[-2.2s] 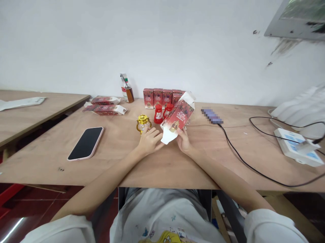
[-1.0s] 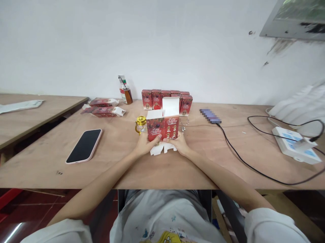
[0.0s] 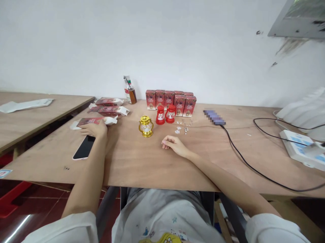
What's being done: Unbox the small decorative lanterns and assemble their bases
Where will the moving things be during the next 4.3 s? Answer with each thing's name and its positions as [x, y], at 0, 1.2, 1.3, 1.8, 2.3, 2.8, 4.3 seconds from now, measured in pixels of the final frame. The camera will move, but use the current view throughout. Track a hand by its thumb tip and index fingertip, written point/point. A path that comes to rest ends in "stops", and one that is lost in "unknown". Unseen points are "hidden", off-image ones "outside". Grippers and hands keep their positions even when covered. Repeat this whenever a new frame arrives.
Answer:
small gold lantern: [146, 126] [157, 131] [158, 131] [162, 136] [162, 135] [162, 136] [158, 133]
left hand: [105, 111]/[97, 111] [157, 137]/[159, 124] [158, 137]/[158, 123] [162, 143]/[159, 131] [161, 142]/[161, 131] [162, 142]/[162, 132] [159, 135]/[154, 125]
right hand: [162, 141]/[163, 145] [163, 143]/[161, 139] [162, 143]/[163, 140] [178, 126]/[179, 127] [176, 132]/[171, 125] [172, 131]/[172, 131] [193, 120]/[193, 119]

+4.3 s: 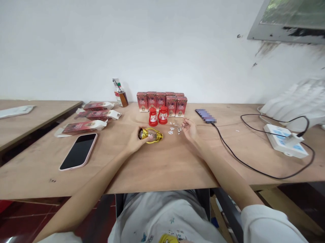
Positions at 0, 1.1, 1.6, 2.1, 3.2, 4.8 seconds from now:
small gold lantern: [150, 136] [147, 134] [143, 130] [141, 129] [152, 139] [150, 137]
left hand: [152, 137]/[147, 128] [151, 134]/[143, 124] [150, 133]/[139, 123] [149, 133]/[140, 123] [155, 141]/[157, 134] [153, 140]/[154, 130]
right hand: [185, 120]/[185, 119] [189, 129]/[188, 129] [184, 123]/[182, 122] [179, 124]/[178, 123] [157, 142]/[157, 141] unknown

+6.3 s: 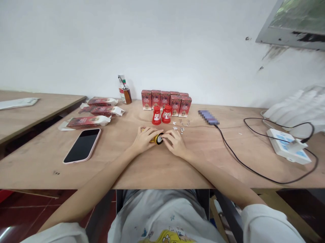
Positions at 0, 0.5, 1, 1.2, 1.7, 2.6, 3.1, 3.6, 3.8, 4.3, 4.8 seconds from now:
right hand: [165, 139]/[161, 138] [163, 140]/[162, 141] [163, 140]/[162, 141] [165, 138]/[164, 140] [176, 129]/[176, 131] [161, 143]/[162, 144] [162, 142]/[161, 143] [162, 143]/[163, 145] stops

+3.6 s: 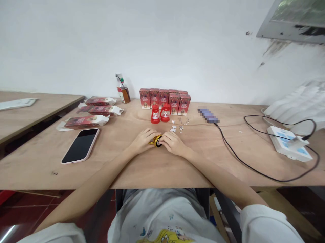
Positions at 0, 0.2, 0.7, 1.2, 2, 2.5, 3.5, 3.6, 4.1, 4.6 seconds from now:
left hand: [159, 144]/[161, 135] [158, 144]/[161, 134] [159, 143]/[161, 134] [159, 145]/[161, 135] [159, 142]/[161, 132] [156, 138]/[157, 128] stops
right hand: [160, 142]/[161, 144] [160, 142]/[161, 144] [160, 142]/[160, 144] [160, 142]/[162, 145] [161, 141]/[160, 141] [169, 132]/[169, 132] [175, 219]/[170, 219] [180, 226]/[179, 218] [176, 226]/[176, 216] [177, 214]/[178, 215]

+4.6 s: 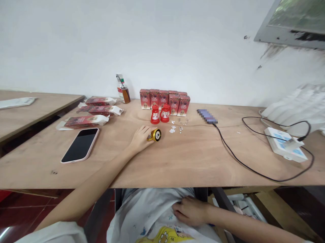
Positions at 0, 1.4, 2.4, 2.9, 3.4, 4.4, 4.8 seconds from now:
small gold lantern: [155, 135] [153, 133] [155, 134] [151, 124] [156, 120] stops
left hand: [155, 138]/[157, 129] [154, 135]/[155, 127] [158, 138]/[170, 134] [156, 130]/[163, 126] [159, 129]/[167, 121] [155, 132]/[156, 133] [142, 123]/[142, 121]
right hand: [176, 214]/[177, 214] [159, 142]/[160, 141] [169, 133]/[170, 140] [186, 123]/[186, 128] [183, 122]/[184, 123] [180, 124]/[179, 120] [180, 124]/[179, 121]

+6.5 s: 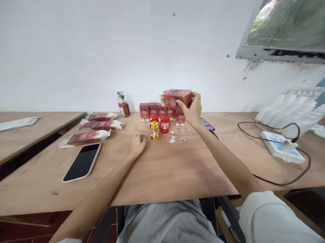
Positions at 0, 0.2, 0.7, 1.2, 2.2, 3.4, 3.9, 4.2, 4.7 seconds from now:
red lantern carton: [176, 99] [167, 130] [162, 147] [157, 144] [157, 145] [151, 140] [154, 143] [155, 144] [141, 135]
left hand: [143, 139]/[145, 136] [143, 137]/[149, 135] [158, 146]/[156, 140] [152, 140]/[148, 134] [153, 140]/[149, 135] [142, 133]/[145, 133] [146, 136]/[147, 134] [148, 137]/[147, 135] [134, 129]/[135, 127]
right hand: [181, 101]/[187, 93] [181, 127]/[179, 125] [178, 139]/[170, 137] [173, 141]/[168, 138] [172, 148]/[169, 140] [171, 143]/[168, 148] [167, 147]/[165, 144] [169, 145]/[168, 147] [181, 134]/[180, 134]

